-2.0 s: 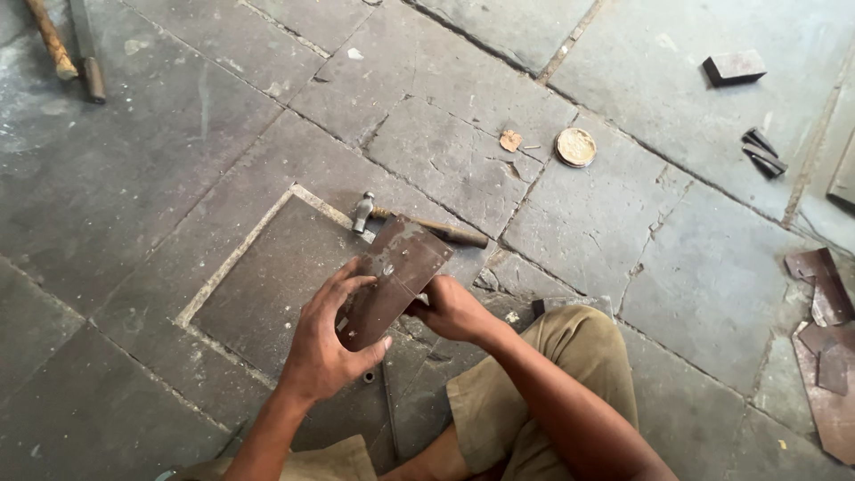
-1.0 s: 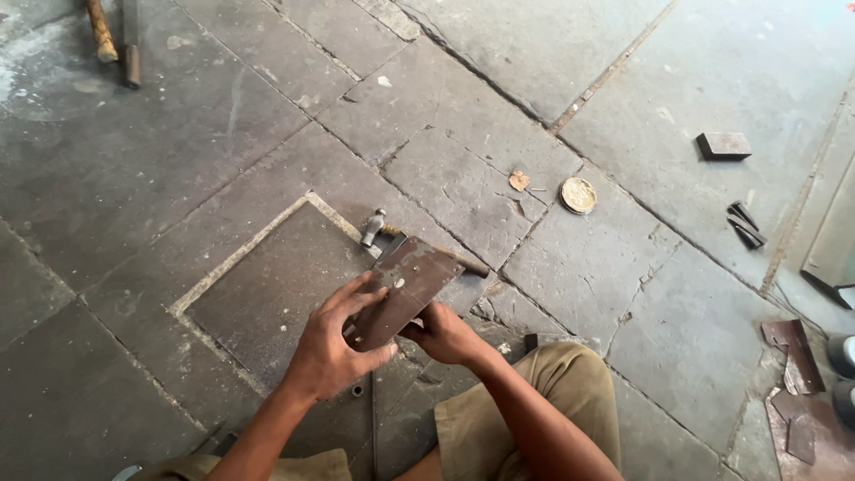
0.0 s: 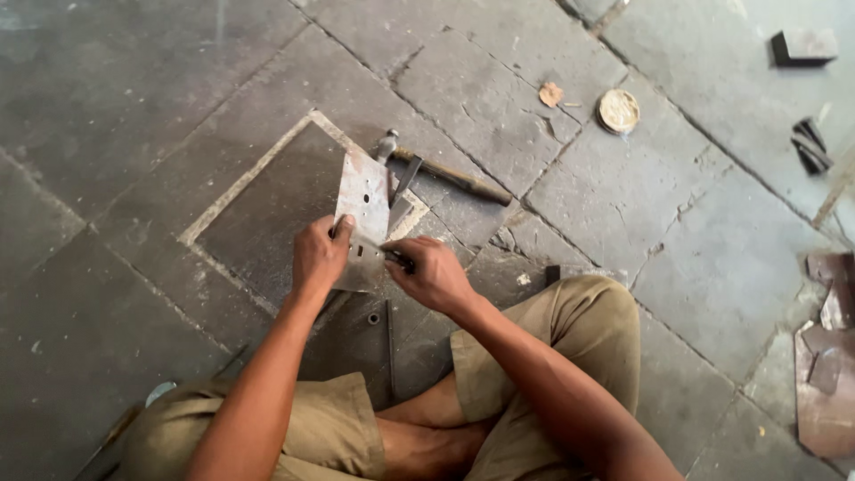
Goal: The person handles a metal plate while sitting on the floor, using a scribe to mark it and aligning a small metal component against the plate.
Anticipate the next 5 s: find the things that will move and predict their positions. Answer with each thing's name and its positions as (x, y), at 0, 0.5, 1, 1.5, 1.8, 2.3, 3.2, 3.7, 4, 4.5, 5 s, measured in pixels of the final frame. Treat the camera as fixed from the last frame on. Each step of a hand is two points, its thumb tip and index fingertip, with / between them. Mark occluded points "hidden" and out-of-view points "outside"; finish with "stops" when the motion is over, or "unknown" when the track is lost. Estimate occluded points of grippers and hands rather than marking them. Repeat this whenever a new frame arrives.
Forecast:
rectangular metal plate with holes: (361, 220) (376, 211) (307, 193) (320, 210) (315, 217) (324, 211) (329, 207) (318, 200) (359, 218) (384, 213) (364, 215)
small T-handle tap wrench: (398, 259) (374, 256) (423, 283) (423, 289) (423, 289) (423, 289) (423, 289) (420, 278) (476, 252) (370, 273) (358, 278)
ball-peen hammer with wooden handle: (442, 171) (442, 171) (442, 171) (438, 166) (360, 223) (342, 266) (389, 198) (501, 210) stops
left hand: (351, 219)/(343, 236) (362, 223)/(352, 243) (300, 196)/(294, 210) (335, 261)/(281, 211) (332, 265)/(269, 208) (336, 268)/(274, 211) (347, 261)/(279, 213) (288, 217)/(288, 223) (337, 271)/(336, 270) (347, 258)/(345, 269) (333, 252)/(337, 256)
right hand: (392, 265)/(388, 248) (389, 271)/(376, 255) (412, 278)/(409, 254) (460, 199)/(471, 193) (405, 250)/(402, 219) (375, 284)/(359, 252) (412, 222)/(401, 202) (428, 283)/(424, 271) (473, 253)/(458, 230) (384, 294)/(374, 269) (385, 300)/(380, 256)

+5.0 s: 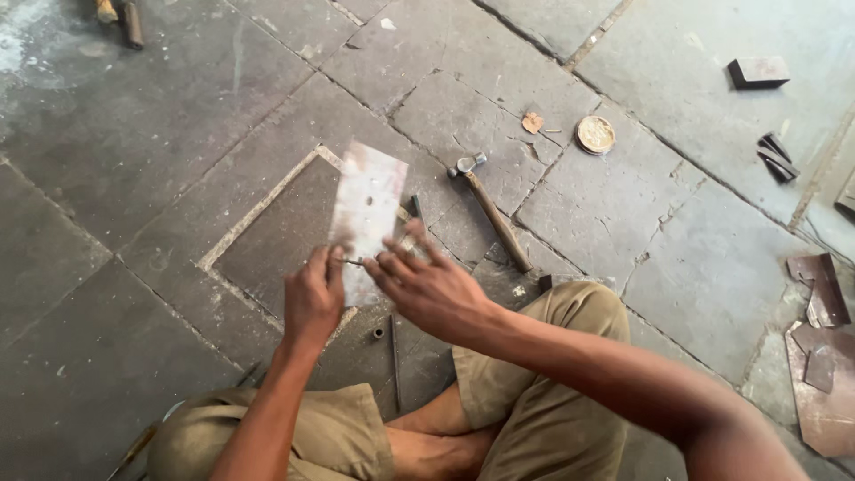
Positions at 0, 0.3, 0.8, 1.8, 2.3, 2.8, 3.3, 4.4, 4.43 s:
rectangular metal plate with holes: (366, 218) (375, 214) (340, 240) (360, 244) (355, 227) (367, 226) (347, 239) (334, 230) (333, 225)
small T-handle tap wrench: (363, 263) (386, 275) (372, 277) (374, 282) (359, 271) (356, 284) (348, 276) (349, 269) (353, 267)
left hand: (341, 250)/(344, 256) (352, 257)/(347, 267) (332, 251)/(325, 264) (343, 253)/(341, 269) (340, 248)/(336, 265) (340, 248)/(334, 264) (330, 246)/(329, 264) (317, 243)/(321, 261) (319, 242)/(322, 259)
right hand: (388, 286)/(381, 246) (381, 266)/(371, 267) (412, 326)/(397, 238) (374, 305)/(356, 262) (361, 282)/(355, 265) (360, 301)/(352, 271) (369, 298)/(357, 257) (370, 279)/(368, 259) (370, 272)/(369, 260)

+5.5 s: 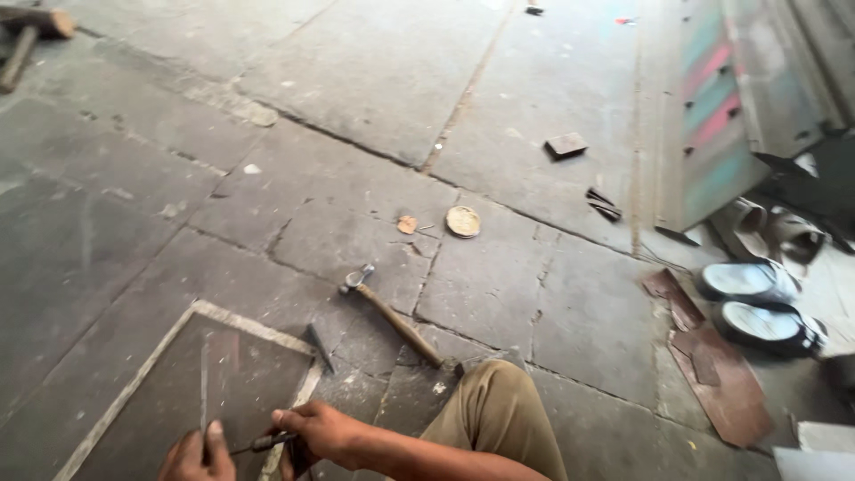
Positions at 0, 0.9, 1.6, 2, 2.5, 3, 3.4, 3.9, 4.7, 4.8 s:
rectangular metal plate with holes: (220, 394) (211, 413) (211, 426) (220, 431) (224, 427) (226, 438) (214, 431) (222, 420) (222, 415) (215, 422)
small T-handle tap wrench: (265, 442) (252, 457) (233, 470) (239, 468) (242, 462) (241, 471) (246, 459) (256, 452) (259, 454) (249, 456)
left hand: (214, 427)/(214, 432) (202, 443)/(201, 459) (200, 442)/(200, 460) (205, 438)/(203, 450) (200, 438)/(199, 455) (199, 444)/(199, 463) (196, 447)/(196, 464) (208, 438)/(205, 450) (209, 442)/(209, 454) (205, 443)/(204, 457)
right hand: (266, 413)/(257, 440) (262, 417)/(247, 444) outside/(255, 440) outside/(254, 454) (268, 471)/(247, 438) outside/(249, 452) (271, 456)/(278, 420) (284, 431)/(301, 441) (269, 419)/(281, 449) (279, 444)/(292, 430)

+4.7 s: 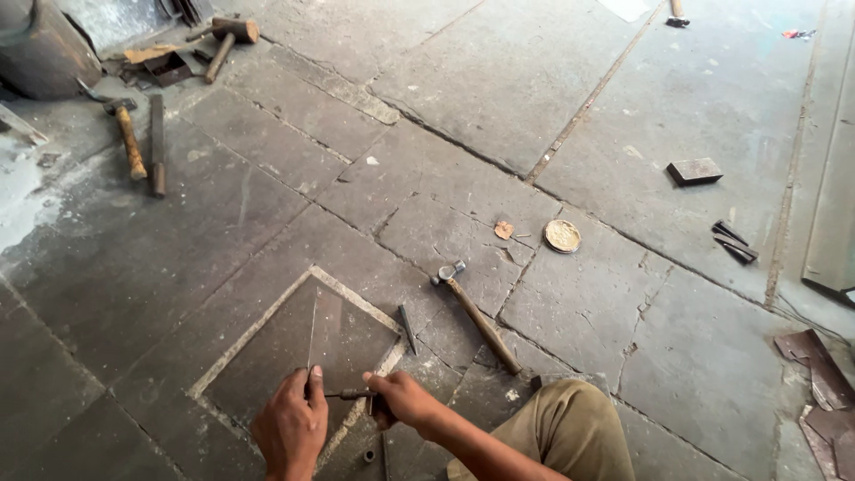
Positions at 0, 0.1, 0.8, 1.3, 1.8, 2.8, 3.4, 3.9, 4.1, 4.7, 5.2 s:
rectangular metal plate with holes: (325, 354) (318, 359) (327, 362) (327, 365) (318, 393) (331, 375) (381, 377) (394, 387) (389, 384) (399, 386) (397, 386)
small T-handle tap wrench: (349, 394) (343, 392) (350, 395) (351, 395) (337, 425) (370, 354) hidden hidden hidden hidden hidden
left hand: (312, 372)/(309, 383) (308, 373)/(304, 385) (313, 374)/(310, 385) (314, 374)/(312, 386) (295, 355)/(301, 322) (326, 383)/(324, 343) (387, 428)/(358, 354) (393, 447)/(369, 354) (395, 441)/(365, 353) (399, 443)/(373, 355) (398, 444)/(374, 356)
right hand: (362, 367)/(366, 396) (369, 388)/(379, 382) (358, 380)/(372, 395) (358, 377)/(377, 397) (358, 411)/(359, 441) (384, 367)/(377, 343) (387, 391)/(381, 377) (391, 394)/(388, 376) (389, 392)/(385, 385) (394, 379)/(397, 358) (395, 394)/(392, 377)

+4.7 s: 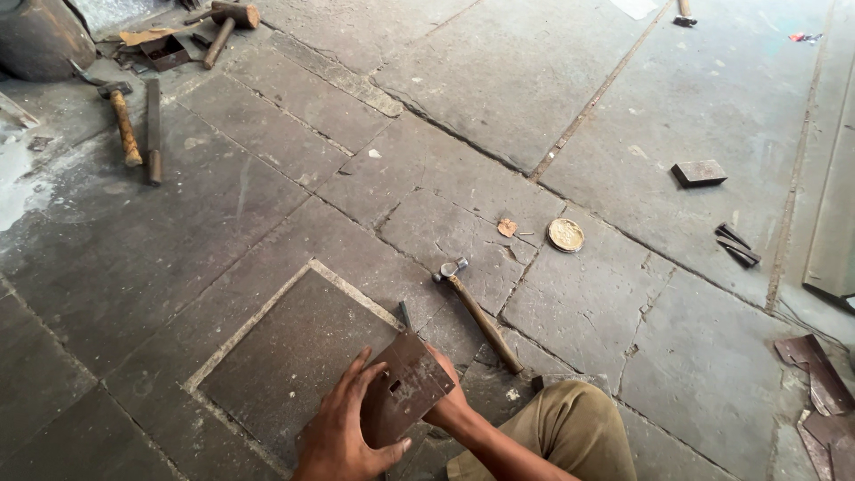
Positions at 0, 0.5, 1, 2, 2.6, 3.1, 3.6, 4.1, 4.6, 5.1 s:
rectangular metal plate with holes: (402, 389) (400, 388) (400, 388) (375, 368) (372, 396) (362, 406) (346, 413) (365, 378) (343, 393) (338, 411)
small T-handle tap wrench: hidden hidden hidden (402, 387) (382, 387) (368, 387) (369, 390) (364, 392) (360, 372) (367, 379)
left hand: (402, 446)/(377, 356) (401, 448)/(377, 358) (402, 446)/(379, 359) (375, 417)/(350, 357) (358, 388)/(338, 371) (356, 400)/(348, 380) (354, 390)/(348, 370) (351, 399)/(342, 376) (337, 372)/(326, 357) (351, 377)/(344, 359)
right hand: (397, 381)/(399, 360) (397, 396)/(394, 379) (401, 388)/(399, 374) (390, 387)/(389, 387) (383, 394)/(372, 380) (386, 403)/(373, 392) (383, 406)/(371, 391) (385, 403)/(371, 390) (394, 365)/(383, 344) (377, 388)/(369, 367)

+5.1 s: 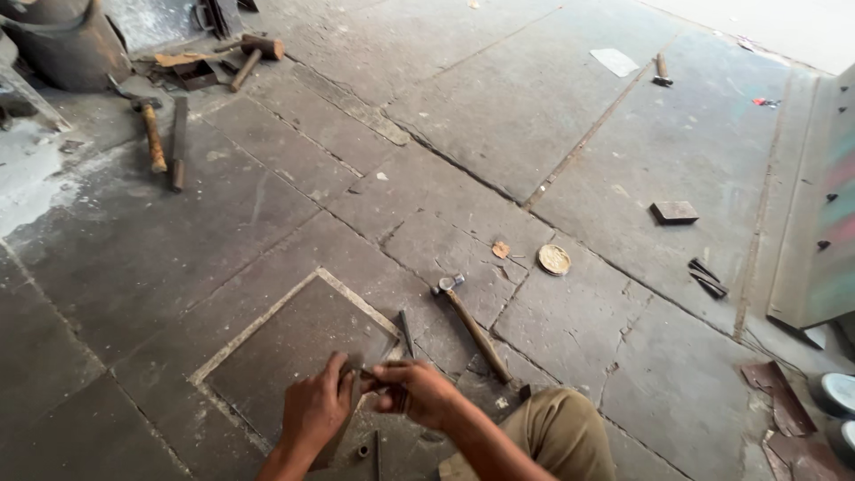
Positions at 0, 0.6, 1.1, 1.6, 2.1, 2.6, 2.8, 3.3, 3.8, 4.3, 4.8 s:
rectangular metal plate with holes: (341, 412) (353, 397) (363, 385) (349, 409) (343, 388) (331, 383) (335, 405) (340, 392) stops
small T-handle tap wrench: (373, 377) (372, 381) (362, 373) (358, 374) (363, 371) (361, 368) (340, 365) (364, 364) stops
left hand: (355, 379)/(348, 362) (348, 375)/(340, 358) (350, 378)/(345, 363) (351, 377)/(343, 365) (336, 372)/(328, 359) (330, 367)/(320, 352) (334, 369)/(325, 358) (337, 368)/(324, 350) (338, 374)/(324, 355) (331, 374)/(320, 364) (335, 374)/(325, 367)
right hand: (382, 385)/(375, 366) (367, 395)/(360, 373) (367, 395)/(359, 374) (377, 393)/(363, 370) (373, 363)/(368, 335) (351, 365)/(351, 339) (358, 380)/(346, 352) (381, 354)/(385, 329) (388, 376)/(396, 339) (384, 372)/(385, 360) (394, 363)/(393, 334)

